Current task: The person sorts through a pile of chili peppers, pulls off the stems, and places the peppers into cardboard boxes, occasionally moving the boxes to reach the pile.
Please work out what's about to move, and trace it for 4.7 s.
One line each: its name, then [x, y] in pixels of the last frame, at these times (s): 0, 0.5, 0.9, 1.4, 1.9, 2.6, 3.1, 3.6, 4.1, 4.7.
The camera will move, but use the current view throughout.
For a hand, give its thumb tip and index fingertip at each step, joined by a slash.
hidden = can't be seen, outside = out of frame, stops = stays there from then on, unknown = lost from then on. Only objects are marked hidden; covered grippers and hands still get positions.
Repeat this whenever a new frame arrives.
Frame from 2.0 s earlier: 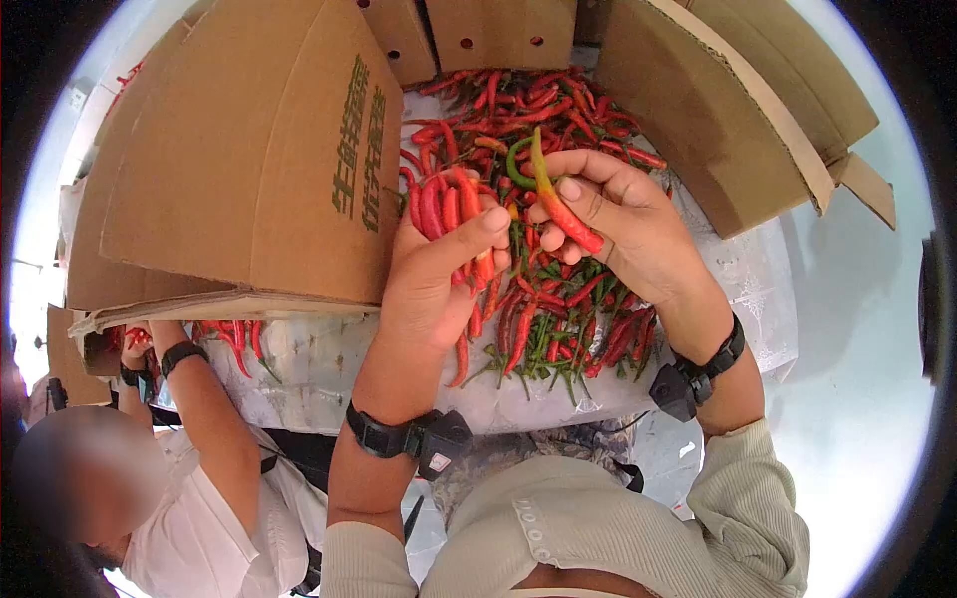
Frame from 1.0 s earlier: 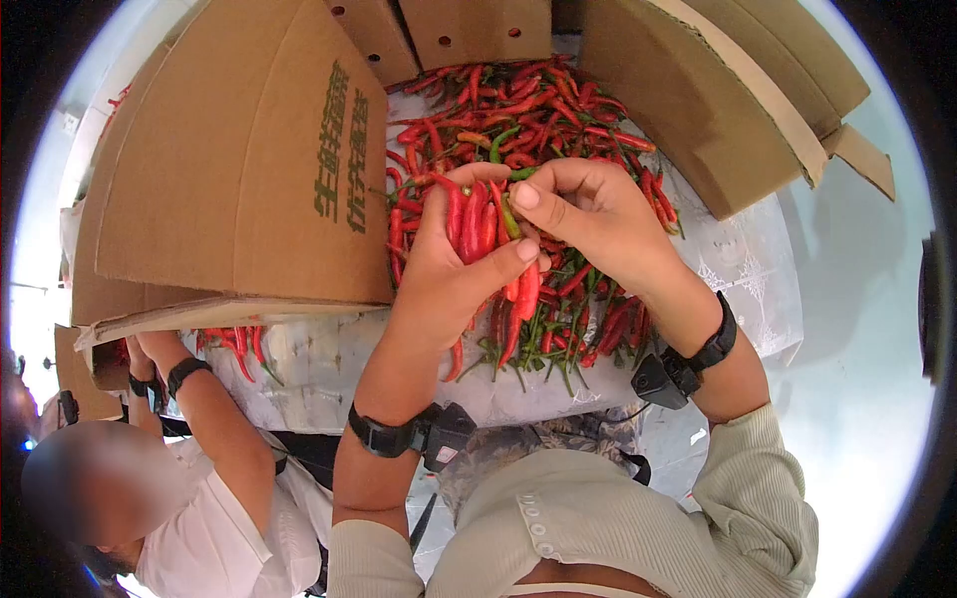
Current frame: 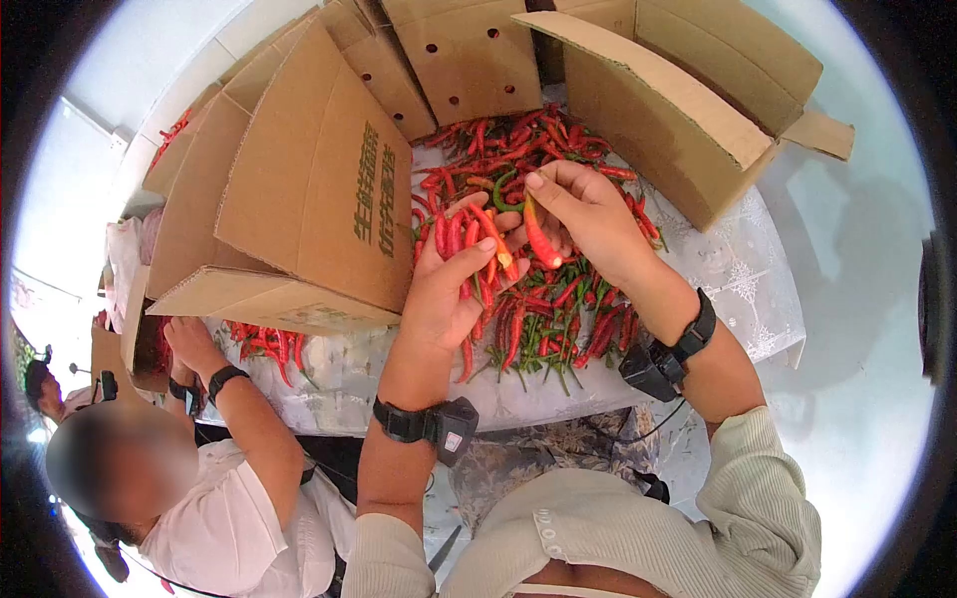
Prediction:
bunch of red chili peppers: [467, 239] [474, 250] [449, 243] [463, 253] [462, 264] [480, 250] [470, 246] [399, 245] [158, 172] hidden
red chili with yellow-green tip: [538, 233] [532, 264] [543, 223] hidden hidden hidden hidden hidden hidden hidden
left hand: [487, 237]/[482, 201] [524, 260]/[490, 215] [472, 227]/[475, 216] [477, 247]/[480, 220] [448, 221]/[464, 225] [462, 219]/[499, 194] [442, 210]/[489, 189] [439, 243]/[423, 206] [181, 135]/[179, 124] [489, 370]/[469, 335]
right hand: [530, 176]/[533, 199] [508, 213]/[514, 223] [537, 174]/[535, 178] [322, 511]/[313, 497] [371, 488]/[353, 465] [512, 262]/[529, 251] [511, 241]/[526, 249] [575, 176]/[592, 175] [603, 214]/[609, 190] [601, 191]/[612, 184]

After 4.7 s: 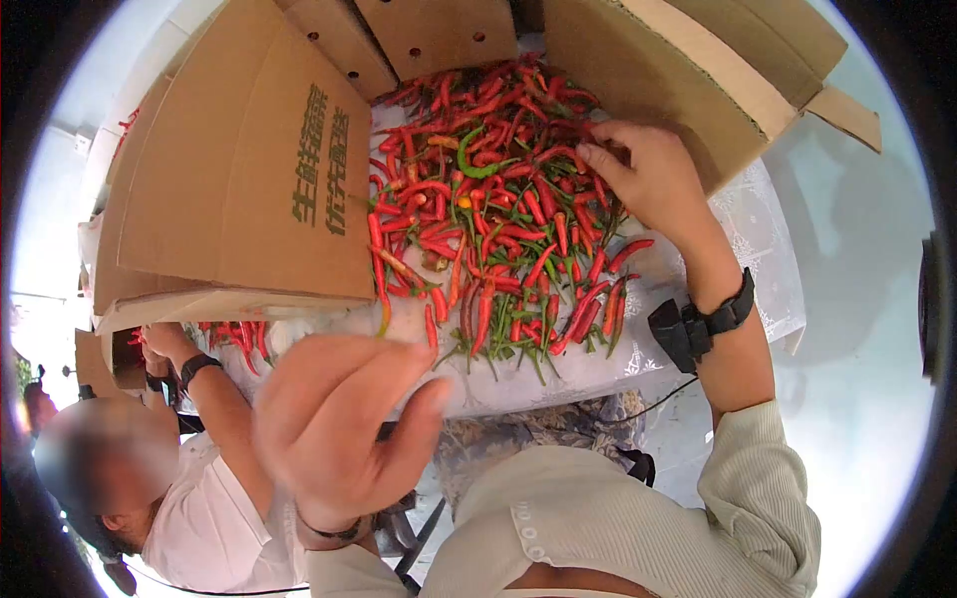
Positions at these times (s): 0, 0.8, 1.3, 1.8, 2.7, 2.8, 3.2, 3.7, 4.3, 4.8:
thin orange chili pepper: hidden [492, 182] [510, 226] stops
small orange-red chili pepper: hidden hidden hidden [482, 214] [481, 238] [483, 239] [465, 213] [770, 11] hidden hidden
left hand: [435, 388]/[405, 350] [475, 209]/[463, 170] [431, 204]/[428, 199] [448, 210]/[447, 202] [492, 243]/[489, 232] [497, 252]/[490, 235] [453, 214]/[463, 211] [458, 218]/[447, 224] [437, 203]/[430, 209] [450, 210]/[448, 202]
right hand: [584, 152]/[597, 144] [564, 158]/[563, 123] [551, 260]/[550, 242] [510, 197]/[508, 188] [504, 228]/[515, 230] [506, 225]/[516, 234] [527, 233]/[532, 216] [826, 70]/[843, 68] [613, 155]/[607, 139] [520, 179]/[516, 152]

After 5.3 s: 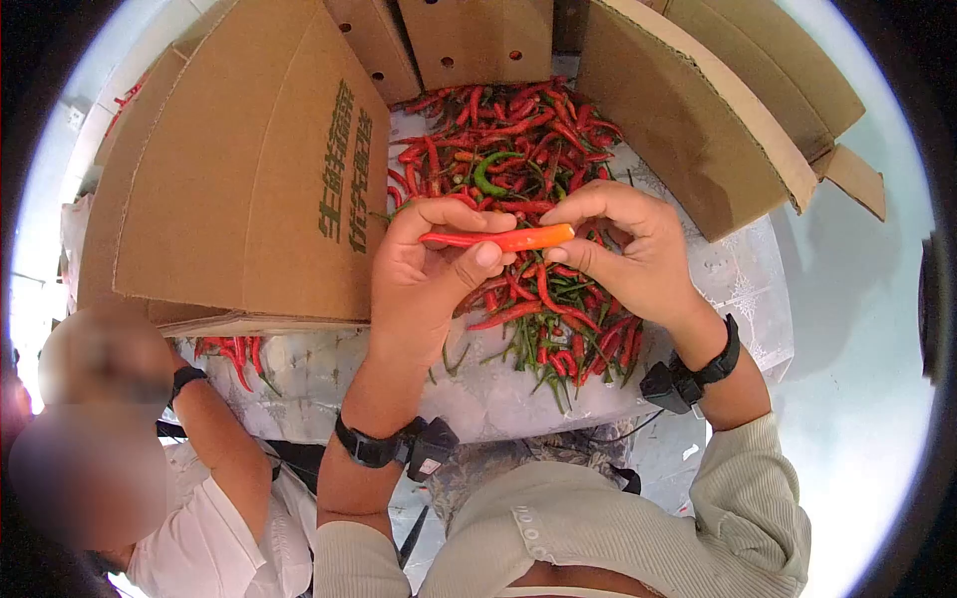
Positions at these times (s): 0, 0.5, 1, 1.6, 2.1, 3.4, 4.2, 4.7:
long red chili with orange end: [501, 239] [517, 235] [81, 375] hidden hidden hidden hidden hidden
chili-filled cardboard box with holes: [478, 42] [478, 42] [478, 42] [478, 42] [478, 42] [478, 42] outside outside
pile of chili peppers: [516, 224] [516, 224] [516, 224] [516, 224] [526, 228] [531, 230] [542, 266] [558, 239]
left hand: [493, 248]/[472, 210] [495, 268]/[475, 245] [112, 400]/[102, 388] [530, 298]/[479, 212] [465, 97]/[411, 100] [438, 104]/[428, 107] [445, 110]/[419, 111] [442, 104]/[430, 103]
right hand: [553, 256]/[553, 222] [566, 244]/[570, 210] [565, 237]/[566, 209] [595, 187]/[614, 147] [536, 103]/[558, 88] [509, 127]/[485, 105] outside outside

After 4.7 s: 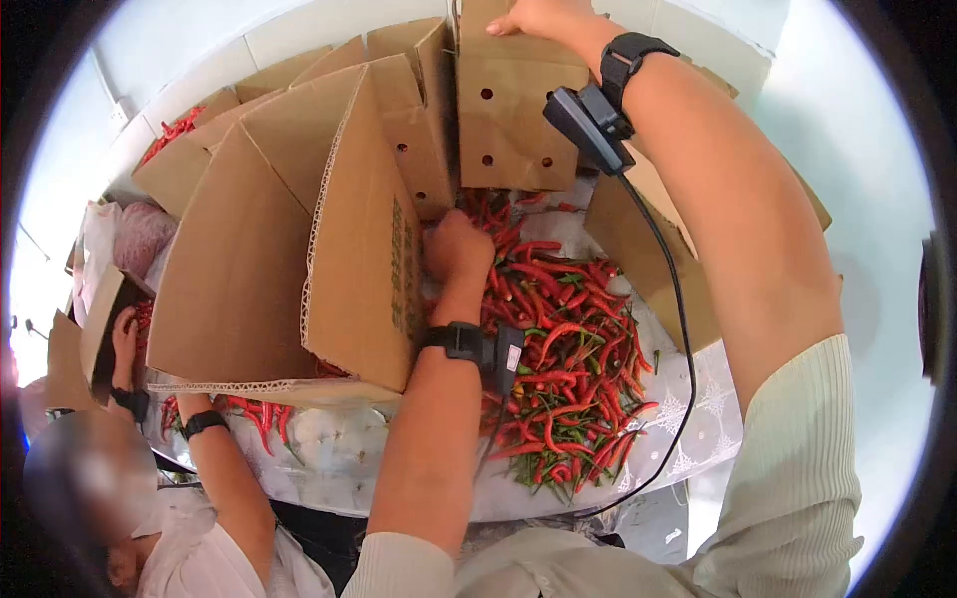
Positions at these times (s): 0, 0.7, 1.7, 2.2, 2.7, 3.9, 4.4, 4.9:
chili-filled cardboard box with holes: [519, 105] [523, 94] [528, 111] [527, 113] [525, 115] [539, 117] [516, 114] [504, 120]
left hand: [474, 232]/[462, 228] [540, 197]/[530, 181] [509, 212]/[501, 203] unknown
right hand: [491, 32]/[513, 1] [502, 28]/outside [506, 27]/[531, 10] unknown

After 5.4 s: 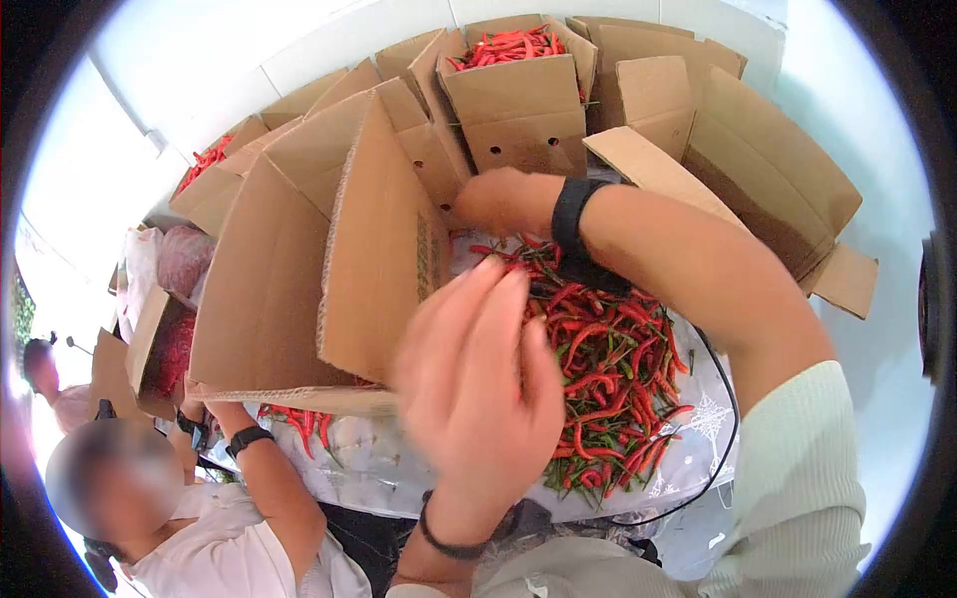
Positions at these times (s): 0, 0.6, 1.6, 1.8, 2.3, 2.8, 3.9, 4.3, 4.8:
large cardboard box with green print: [329, 262] [323, 279] [312, 268] [315, 279] [260, 314] [226, 308] [221, 304] [214, 315] [226, 304]
left hand: [509, 335]/[481, 281] [299, 363]/[240, 345] [281, 339]/[241, 335] [260, 362]/[226, 370] [126, 423]/[121, 427] [84, 403]/[87, 402] [73, 371]/[88, 387] [57, 381]/[72, 396] [56, 336]/[59, 351]
right hand: [492, 227]/[480, 223] [472, 250]/[473, 247] [439, 168]/[454, 170] [439, 164]/[449, 164] [449, 233]/[450, 229] [457, 248]/[457, 243] [419, 293]/[437, 264] [361, 329]/[351, 317] [366, 374]/[353, 353]

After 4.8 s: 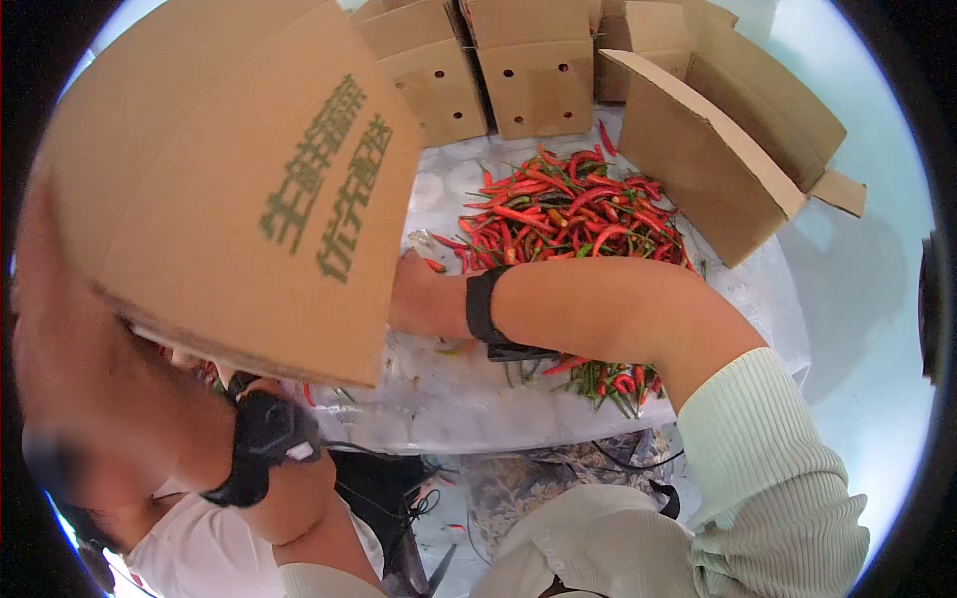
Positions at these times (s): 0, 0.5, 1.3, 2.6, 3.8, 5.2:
large cardboard box with green print: [239, 187] [351, 241] [382, 203] [411, 196] stops
long straight red chili pepper: hidden hidden hidden [600, 228] [581, 244] hidden
right hand: [375, 296]/[360, 276] [509, 252]/[504, 240] [536, 297]/[525, 284] [615, 194]/[594, 188] [634, 241]/[631, 235] [662, 194]/[650, 197]

